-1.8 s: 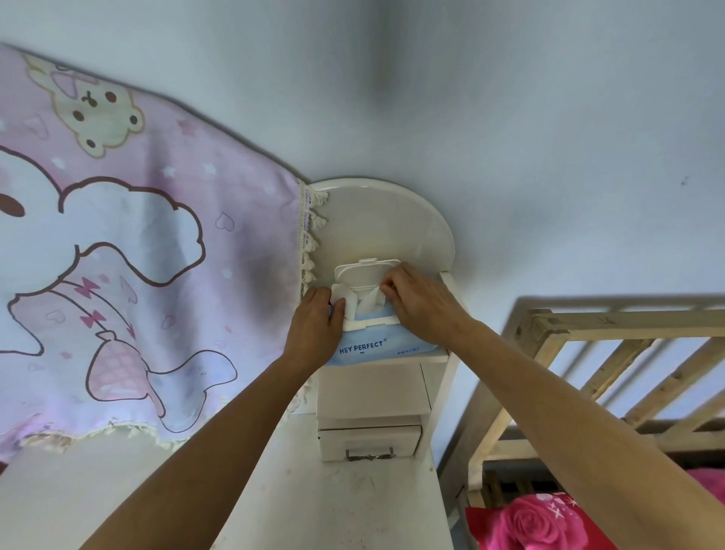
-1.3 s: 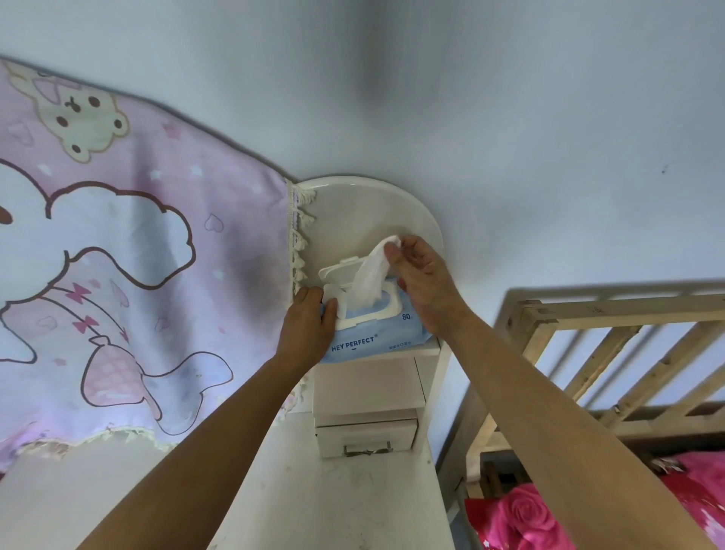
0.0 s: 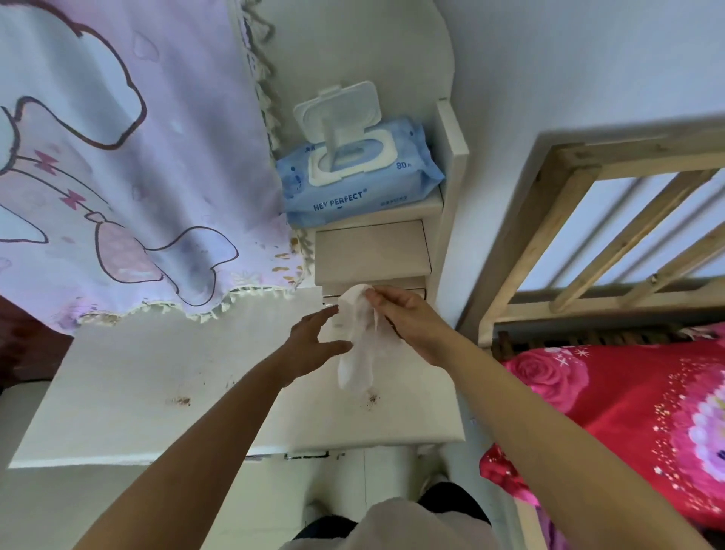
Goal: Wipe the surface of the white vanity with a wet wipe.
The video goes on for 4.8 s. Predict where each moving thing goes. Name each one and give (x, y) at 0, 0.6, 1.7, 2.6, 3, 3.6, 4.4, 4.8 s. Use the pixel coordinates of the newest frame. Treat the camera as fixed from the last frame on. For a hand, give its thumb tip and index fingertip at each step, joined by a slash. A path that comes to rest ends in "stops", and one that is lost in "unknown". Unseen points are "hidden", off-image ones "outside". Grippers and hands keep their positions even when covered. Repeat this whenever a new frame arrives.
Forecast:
white wet wipe: (358, 337) (351, 362) (382, 359) (344, 342) (420, 330) (417, 351) (341, 338) (251, 332)
left hand: (351, 343)/(343, 310) (329, 350)/(326, 357) (283, 384)/(295, 363) (282, 376)/(295, 366) (284, 375)/(294, 366) (283, 376)/(295, 363) (199, 356)/(204, 336) (181, 352)/(186, 339)
right hand: (368, 290)/(356, 295) (378, 343)/(383, 342) (355, 385)/(368, 362) (339, 369)/(329, 353) (412, 347)/(420, 328) (413, 370)/(426, 347) (342, 356)/(352, 342) (265, 330)/(265, 309)

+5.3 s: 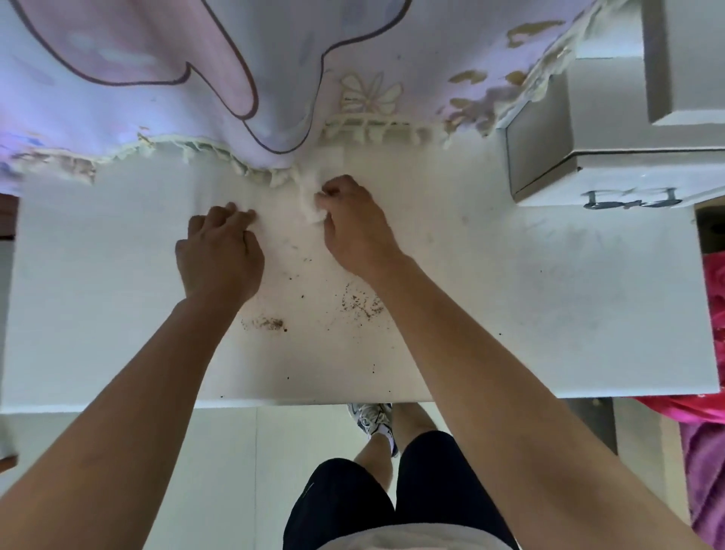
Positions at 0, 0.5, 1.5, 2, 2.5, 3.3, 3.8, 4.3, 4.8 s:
white wet wipe: (314, 191) (305, 183) (216, 205) (104, 208) (499, 273) (512, 233) (237, 227) (268, 198) (260, 181)
left hand: (241, 233)/(249, 214) (180, 251)/(181, 223) (77, 279)/(88, 247) (70, 289)/(82, 249) (171, 299)/(179, 266) (190, 301)/(175, 264) (194, 301)/(176, 264) (131, 299)/(114, 260) (87, 300)/(65, 267)
right hand: (335, 214)/(320, 199) (325, 203)/(313, 166) (250, 222)/(221, 198) (136, 238)/(107, 211) (499, 304)/(514, 267) (509, 269)/(528, 234) (272, 255)/(250, 227) (283, 235)/(274, 192) (270, 224)/(267, 184)

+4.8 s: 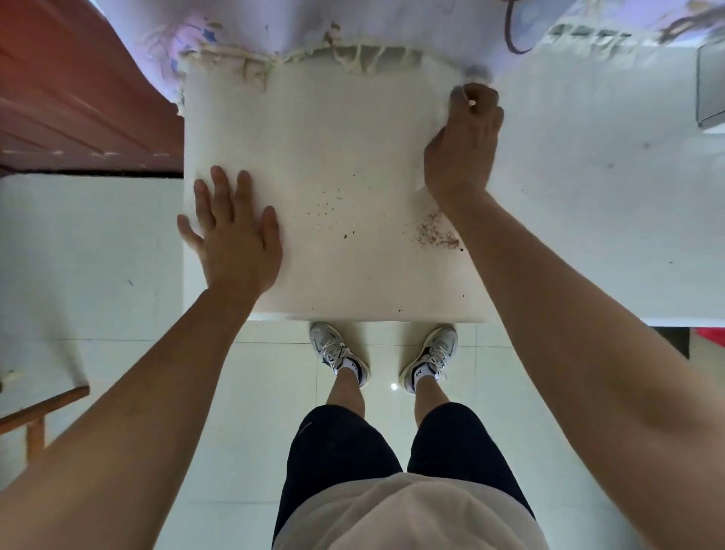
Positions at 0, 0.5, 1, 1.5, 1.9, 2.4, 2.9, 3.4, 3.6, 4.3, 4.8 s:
white wet wipe: (455, 93) (301, 118) (487, 146) (495, 112) (481, 181) (573, 146) (379, 142) (368, 175) (376, 163) (368, 223) (401, 185)
left hand: (266, 212)/(241, 177) (248, 210)/(236, 177) (255, 216)/(235, 178) (254, 216)/(234, 179) (253, 217)/(235, 179) (253, 216)/(234, 178) (254, 217)/(235, 178) (253, 215)/(233, 178) (257, 216)/(235, 178) (210, 261)/(226, 223) (218, 262)/(229, 225)
right hand: (459, 141)/(455, 98) (352, 137)/(320, 108) (487, 210)/(483, 164) (513, 163)/(509, 118) (469, 251)/(476, 205) (558, 193)/(573, 158) (415, 193)/(398, 154) (387, 241)/(373, 201) (407, 208)/(395, 173) (364, 278)/(379, 237) (400, 262)/(399, 207)

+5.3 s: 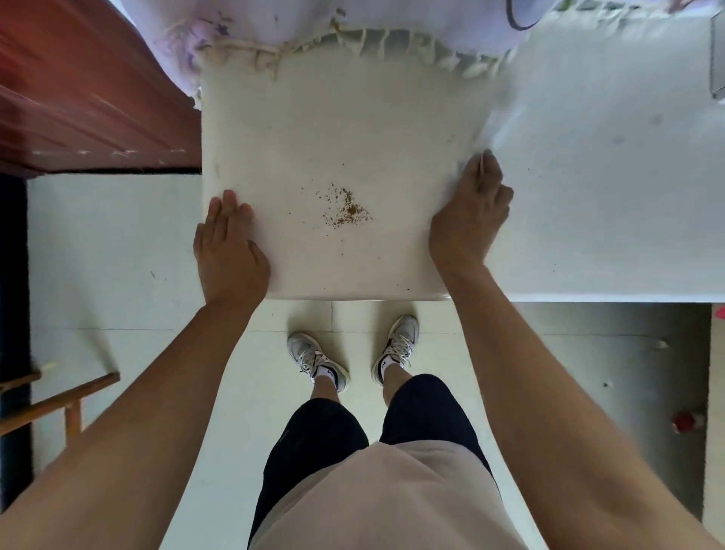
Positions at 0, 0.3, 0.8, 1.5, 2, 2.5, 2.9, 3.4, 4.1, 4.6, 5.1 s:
white wet wipe: (489, 142) (341, 142) (375, 171) (457, 124) (284, 109) (205, 135) (387, 108) (359, 186) (185, 182) (351, 128) (283, 141)
left hand: (239, 245)/(242, 209) (238, 245)/(243, 210) (231, 246)/(243, 209) (199, 221)/(200, 204) (202, 224)/(199, 207) (201, 224)/(199, 206) (200, 224)/(199, 206) (200, 224)/(203, 209) (189, 279)/(206, 264) (187, 273)/(204, 252) (195, 239)/(201, 224)
right hand: (468, 213)/(485, 158) (378, 187)/(354, 144) (382, 237)/(384, 191) (448, 183)/(468, 128) (326, 163)/(305, 116) (261, 149)/(225, 135) (392, 162)/(396, 119) (358, 212)/(370, 174) (207, 184)/(199, 161) (349, 184)/(358, 140) (326, 175)/(304, 128)

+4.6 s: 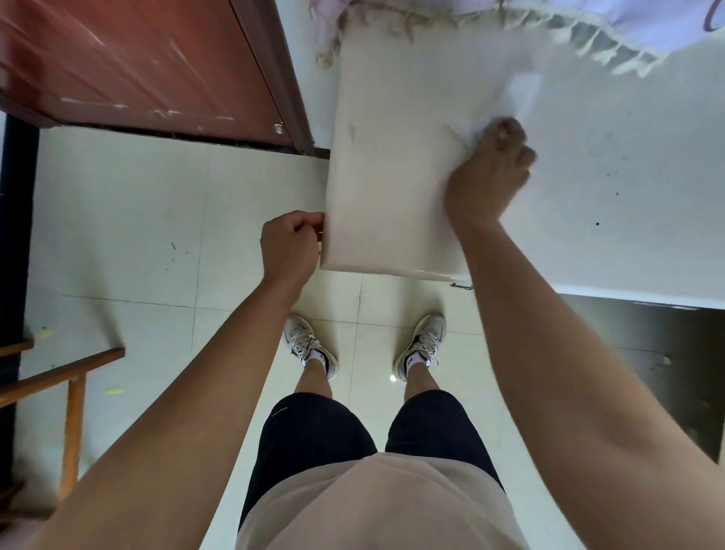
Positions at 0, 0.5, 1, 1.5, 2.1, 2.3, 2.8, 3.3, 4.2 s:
white wet wipe: (504, 108) (447, 109) (405, 158) (629, 232) (613, 261) (515, 233) (663, 242) (389, 153) (477, 217)
left hand: (304, 238)/(332, 218) (322, 202)/(324, 189) (311, 185)/(334, 193) (315, 191)/(345, 200) (296, 202)/(333, 223) (297, 202)/(333, 223) (303, 203)/(335, 221) (284, 205)/(326, 234) (285, 214)/(327, 247)
right hand: (489, 165)/(502, 121) (488, 150)/(473, 99) (424, 219)/(407, 177) (588, 278)/(612, 235) (567, 284)/(593, 256) (483, 293)/(489, 249) (575, 255)/(611, 229) (380, 192)/(370, 160) (470, 236)/(469, 218)

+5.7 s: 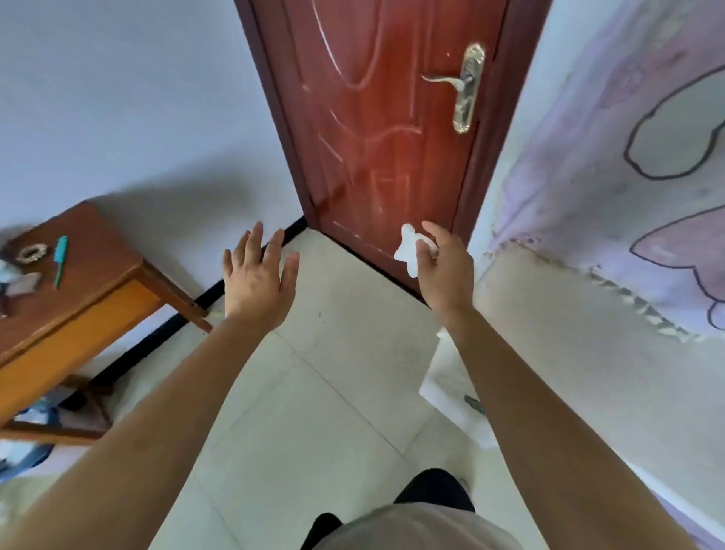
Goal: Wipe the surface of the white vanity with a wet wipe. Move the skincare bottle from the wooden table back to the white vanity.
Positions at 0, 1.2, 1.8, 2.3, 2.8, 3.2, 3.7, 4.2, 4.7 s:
white wet wipe: (411, 248) outside outside outside outside stops
left hand: (295, 255)/(281, 233) outside outside outside outside outside outside outside outside
right hand: (423, 245)/(423, 225) outside outside outside (12, 465)/(25, 449) outside outside outside outside

